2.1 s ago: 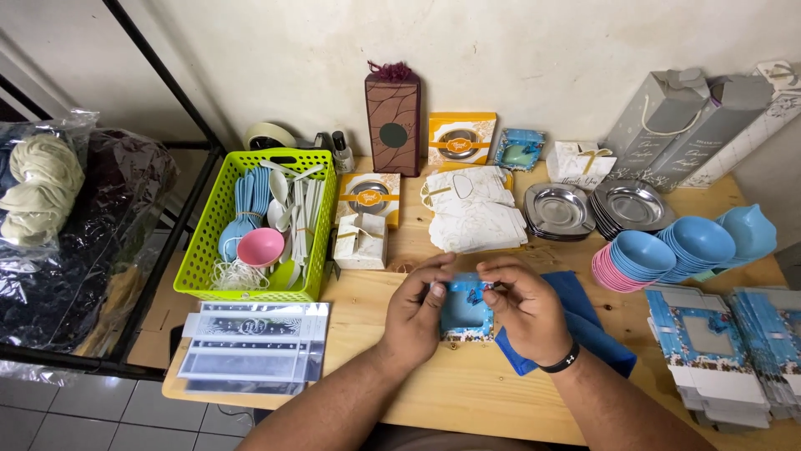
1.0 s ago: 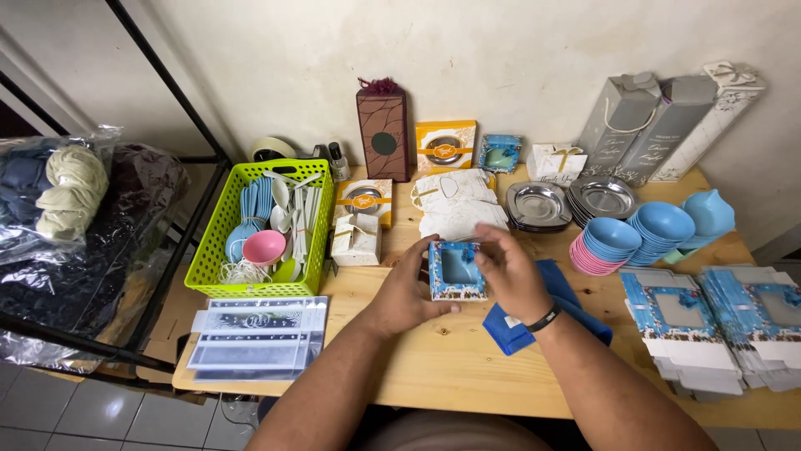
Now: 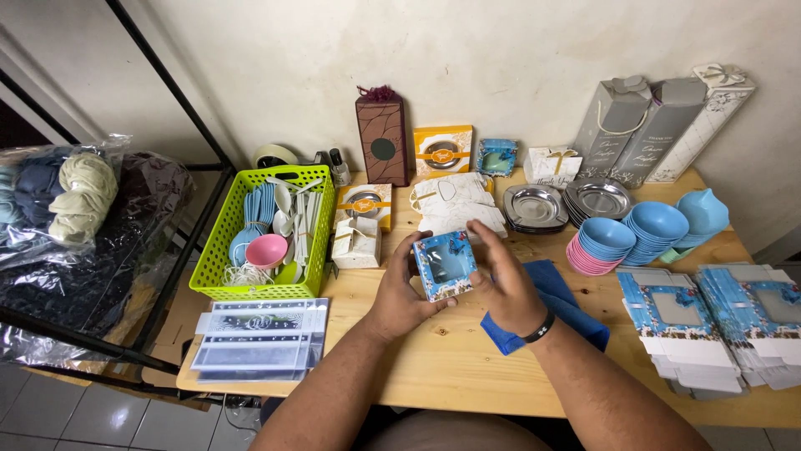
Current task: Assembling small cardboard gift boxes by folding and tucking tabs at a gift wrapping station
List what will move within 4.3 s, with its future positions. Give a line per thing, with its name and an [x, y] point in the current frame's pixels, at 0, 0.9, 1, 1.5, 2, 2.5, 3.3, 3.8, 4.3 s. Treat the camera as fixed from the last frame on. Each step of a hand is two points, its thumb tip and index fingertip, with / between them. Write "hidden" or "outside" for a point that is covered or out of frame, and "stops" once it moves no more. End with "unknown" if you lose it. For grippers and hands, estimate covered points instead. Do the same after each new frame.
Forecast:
small blue window gift box: [447, 264] [480, 228] [476, 219] [415, 201] [401, 256] stops
left hand: [455, 305]/[416, 235] [447, 328]/[449, 282] [447, 338]/[444, 292] [425, 347]/[427, 314] [420, 372]/[422, 345] [421, 371]/[423, 346] [385, 296]/[384, 245] [369, 266]/[378, 231] [394, 279]/[402, 231]
right hand: [472, 273]/[474, 223] [494, 242]/[489, 234] [491, 239]/[482, 224] [428, 214]/[429, 205] [412, 265]/[417, 227] [413, 250]/[429, 211] [458, 300]/[450, 275] [464, 297]/[457, 275] [470, 291]/[462, 270]

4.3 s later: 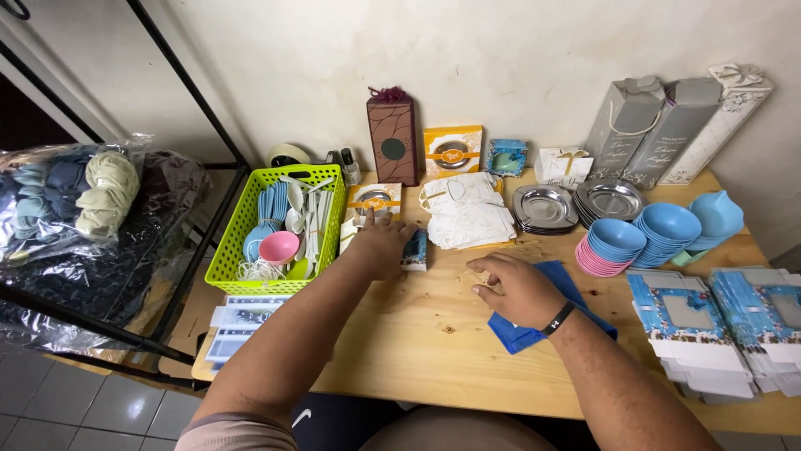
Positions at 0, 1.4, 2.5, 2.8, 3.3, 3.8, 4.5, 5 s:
small blue window gift box: [412, 249] [356, 277] stops
blue cloth: [557, 301] [557, 301] [491, 317] [492, 320] [504, 319] [528, 332] [533, 345] [533, 345]
left hand: [403, 275]/[412, 228] [396, 344]/[385, 292] [468, 295]/[474, 262] [463, 274]/[478, 247] [497, 322]/[506, 287] [484, 296]/[489, 286] [475, 299]/[477, 274] [456, 267]/[450, 252]
right hand: [479, 288]/[472, 267] [473, 290]/[467, 273] [486, 296]/[489, 275] [489, 282]/[483, 296] [507, 284]/[514, 262] [513, 321]/[532, 298] [475, 245]/[464, 207] [475, 243]/[465, 211]

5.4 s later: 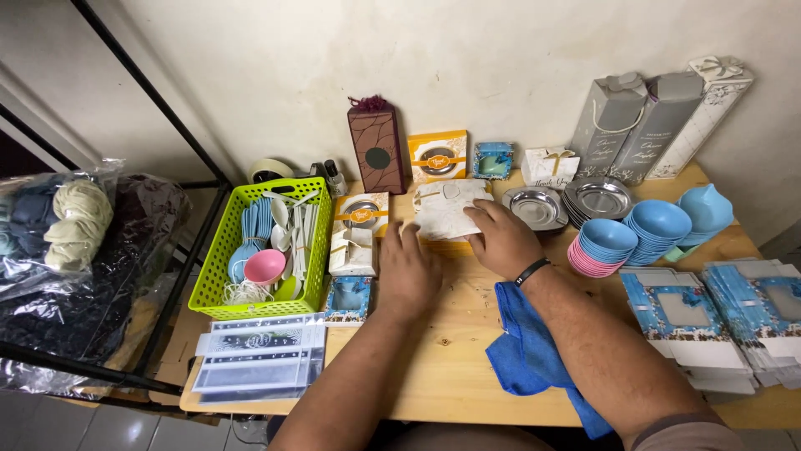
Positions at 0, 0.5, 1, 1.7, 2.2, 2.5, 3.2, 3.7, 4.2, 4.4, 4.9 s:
blue cloth: [533, 353] [533, 353] [533, 353] [533, 353] [533, 353] [533, 353] [533, 353] [533, 353] [533, 353] [533, 353] [517, 351]
orange and white flat box: hidden hidden hidden hidden hidden [468, 226] [456, 242] [542, 197] [473, 232] [453, 240] [424, 228]
orange and white flat box: hidden hidden hidden hidden hidden hidden [424, 220] [408, 203] [430, 197] stops
stack of white flat boxes: [451, 208] [468, 203] [464, 197] [469, 195] [468, 200] [469, 181] stops
left hand: [422, 253]/[414, 229] [446, 237]/[447, 216] [438, 219]/[437, 203] [445, 217]/[438, 203] [448, 221]/[438, 201] [444, 227]/[445, 207] [423, 232]/[428, 242] [388, 211]/[389, 216] [432, 233]/[438, 219] [438, 255]/[445, 246] [412, 248]/[415, 237]
right hand: [470, 234]/[465, 209] [462, 258]/[466, 255] [453, 262]/[451, 241] [462, 235]/[459, 234] [464, 247]/[460, 239] [514, 216]/[496, 204] [490, 223]/[495, 214] [555, 197]/[552, 191] [509, 211]/[509, 197] [486, 226]/[492, 198] [497, 338]/[497, 291]

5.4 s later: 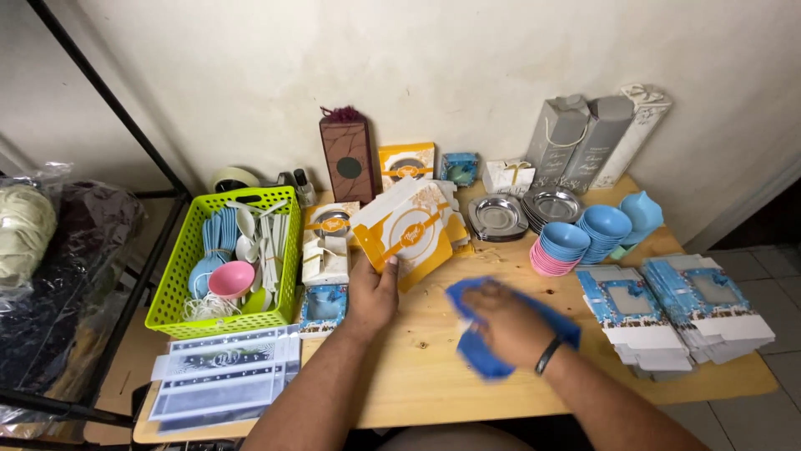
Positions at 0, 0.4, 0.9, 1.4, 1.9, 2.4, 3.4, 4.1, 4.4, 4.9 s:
orange and white flat box: [404, 236] [433, 258] [463, 235] [437, 245] [434, 257] [432, 240] [432, 246] [435, 270] [439, 271] [446, 272]
left hand: [390, 252]/[397, 250] [415, 273]/[414, 270] [396, 259]/[389, 241] [385, 257]/[378, 236] [393, 256]/[377, 251] [379, 248]/[386, 248] [381, 251]/[391, 248] [458, 319]/[419, 236] [448, 308]/[423, 237] [441, 303]/[425, 243]
right hand: [475, 324]/[460, 300] [449, 259]/[440, 230] [481, 235]/[489, 242] [480, 261]/[464, 245] [471, 260]/[473, 256] [488, 243]/[473, 235] [483, 244]/[470, 237] [474, 257]/[454, 251] [469, 263]/[450, 251] [479, 255]/[472, 247]

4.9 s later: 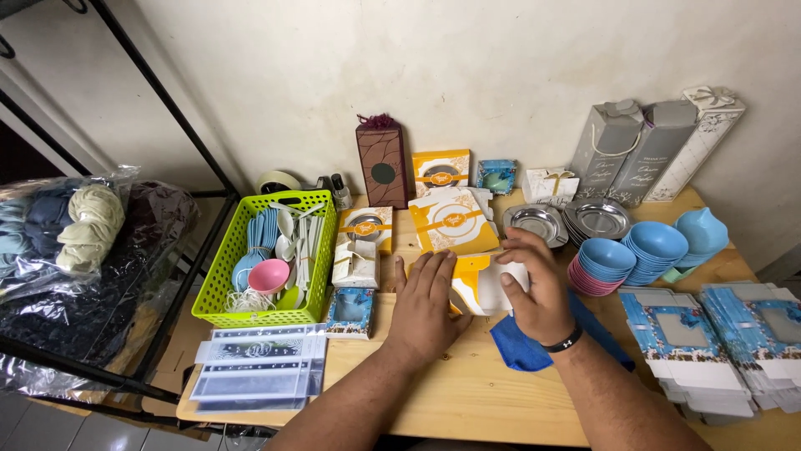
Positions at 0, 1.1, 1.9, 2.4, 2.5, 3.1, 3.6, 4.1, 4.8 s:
orange and white flat box: [471, 284] [474, 280] [465, 327] [464, 321] [469, 320] [470, 314] [454, 271] [469, 260] [445, 253]
left hand: [466, 315]/[451, 253] [459, 295]/[463, 275] [461, 292]/[467, 280] [453, 291]/[450, 289] [457, 289]/[454, 289] [440, 276]/[437, 276] [398, 255]/[404, 267] [414, 270]/[412, 264] [446, 283]/[449, 276]
right hand: [505, 270]/[498, 261] [476, 278]/[471, 282] [479, 285]/[472, 284] [477, 289]/[480, 290] [481, 281]/[486, 285] [493, 275]/[494, 278] [497, 293]/[493, 249] [517, 257]/[512, 247] [497, 272]/[497, 254]

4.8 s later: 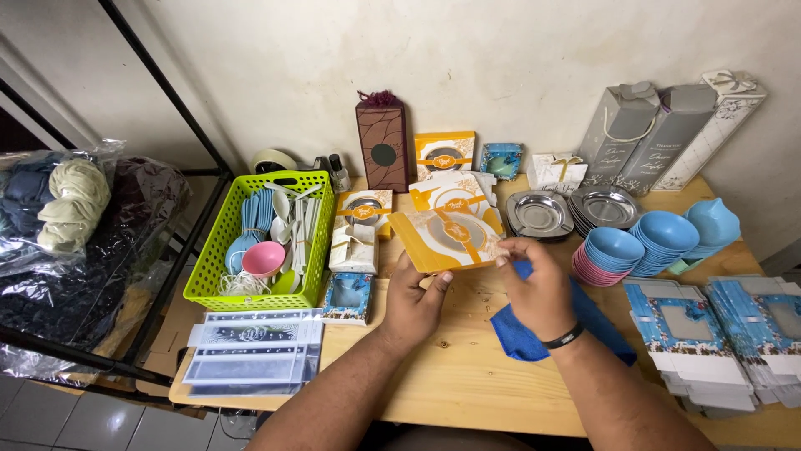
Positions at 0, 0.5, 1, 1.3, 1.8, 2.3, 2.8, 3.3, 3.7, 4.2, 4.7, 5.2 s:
orange and white flat box: [448, 239] [449, 253] [471, 295] [475, 301] [471, 298] [475, 296] [471, 251] [458, 263] [467, 257] [468, 277] [464, 276] [468, 264]
left hand: [448, 271]/[451, 264] [448, 265]/[448, 273] [467, 280]/[467, 273] [460, 278]/[459, 275] [453, 268]/[442, 273] [447, 264]/[433, 269] [415, 259]/[408, 250] [429, 268]/[432, 260] [405, 265]/[390, 247] [460, 287]/[459, 262] [450, 285]/[450, 264] [482, 313]/[426, 233]
right hand: [501, 260]/[501, 242] [471, 279]/[472, 261] [484, 284]/[480, 272] [487, 279]/[486, 274] [496, 278]/[496, 276] [495, 277]/[499, 265] [506, 259]/[513, 251] [493, 271]/[500, 257] [505, 263]/[511, 248] [488, 284]/[491, 263] [480, 290]/[480, 262] [493, 265]/[504, 274]

